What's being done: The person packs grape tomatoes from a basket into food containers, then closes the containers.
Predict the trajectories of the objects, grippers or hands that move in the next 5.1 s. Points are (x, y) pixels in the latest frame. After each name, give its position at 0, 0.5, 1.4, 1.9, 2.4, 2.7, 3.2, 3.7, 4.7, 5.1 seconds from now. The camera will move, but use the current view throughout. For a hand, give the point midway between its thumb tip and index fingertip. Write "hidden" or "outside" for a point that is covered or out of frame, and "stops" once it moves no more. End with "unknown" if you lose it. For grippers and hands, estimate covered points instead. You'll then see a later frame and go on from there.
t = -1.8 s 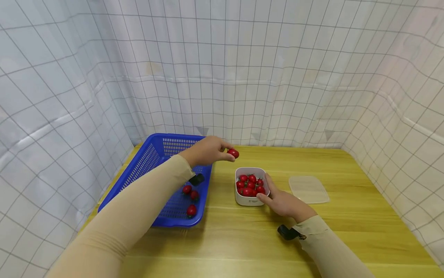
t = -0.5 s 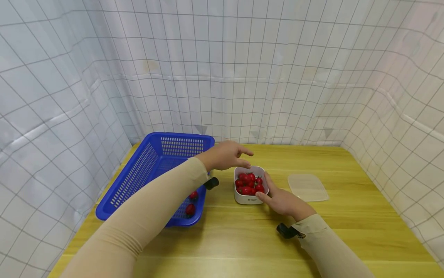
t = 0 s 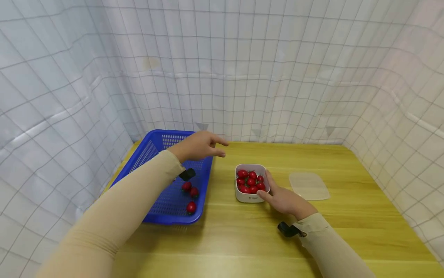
red grape tomato: (187, 187) (187, 187) (188, 184) (188, 182) (188, 182) (188, 182) (187, 182) (188, 182) (192, 160) (211, 150)
left hand: (221, 151) (182, 176) (181, 185) (181, 184) (182, 184) (181, 184) (182, 184) (182, 184) (187, 164) (206, 154)

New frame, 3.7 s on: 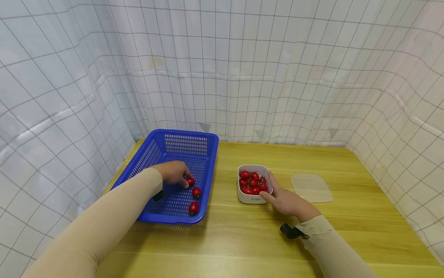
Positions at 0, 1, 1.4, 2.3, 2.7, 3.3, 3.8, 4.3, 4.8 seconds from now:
red grape tomato: (190, 181) (194, 160) (214, 150) (249, 164) (252, 165) (254, 183) hidden hidden hidden
left hand: (184, 184) (190, 164) (209, 154) (244, 167) (246, 168) (245, 165) (209, 157) (192, 181) (193, 189)

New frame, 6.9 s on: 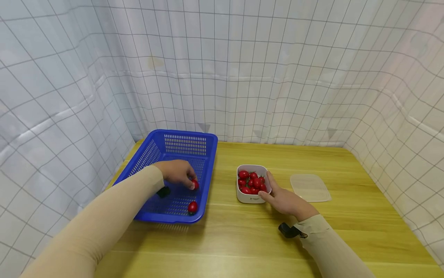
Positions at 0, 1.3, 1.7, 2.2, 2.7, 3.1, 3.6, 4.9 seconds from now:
red grape tomato: (195, 185) (233, 152) (244, 158) (247, 158) (248, 159) (249, 159) (249, 182) hidden
left hand: (188, 187) (228, 156) (239, 161) (242, 161) (243, 162) (244, 162) (246, 161) (189, 199)

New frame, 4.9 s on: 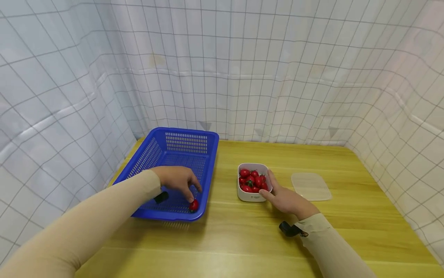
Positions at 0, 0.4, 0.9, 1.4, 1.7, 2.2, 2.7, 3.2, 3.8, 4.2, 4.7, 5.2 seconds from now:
red grape tomato: (194, 205) (194, 205) (195, 203) (194, 198) (194, 197) (194, 188) (196, 177) (197, 167) (202, 158) (207, 156) (218, 154) (232, 157)
left hand: (191, 198) (189, 203) (186, 204) (185, 201) (185, 200) (187, 192) (190, 181) (191, 172) (196, 163) (203, 161) (213, 157) (227, 161)

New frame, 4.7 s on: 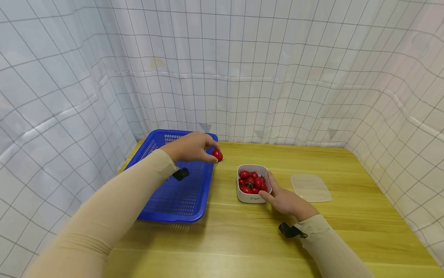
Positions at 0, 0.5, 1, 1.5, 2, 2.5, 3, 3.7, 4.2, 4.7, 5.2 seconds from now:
red grape tomato: (217, 155) (232, 158) (245, 162) (254, 166) (256, 168) (256, 178) hidden hidden hidden hidden hidden
left hand: (212, 158) (226, 162) (239, 167) (248, 169) (251, 168) (250, 168) (246, 166) (233, 155) (226, 146) (227, 142) unknown

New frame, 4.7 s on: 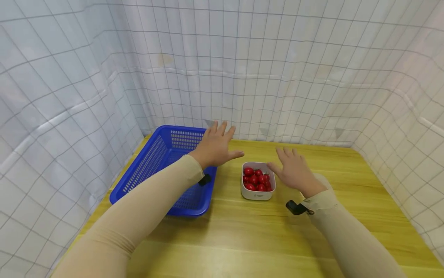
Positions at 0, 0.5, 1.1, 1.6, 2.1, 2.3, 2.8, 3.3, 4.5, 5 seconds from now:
translucent plastic container lid: (318, 184) (318, 184) (318, 184) (318, 184) (318, 184) (318, 184) (317, 186) (316, 185) (314, 163) (297, 153)
right hand: (265, 155) (256, 145) (268, 150) (297, 165) (313, 181) (316, 185) (318, 190) (321, 191) (315, 169) (298, 157)

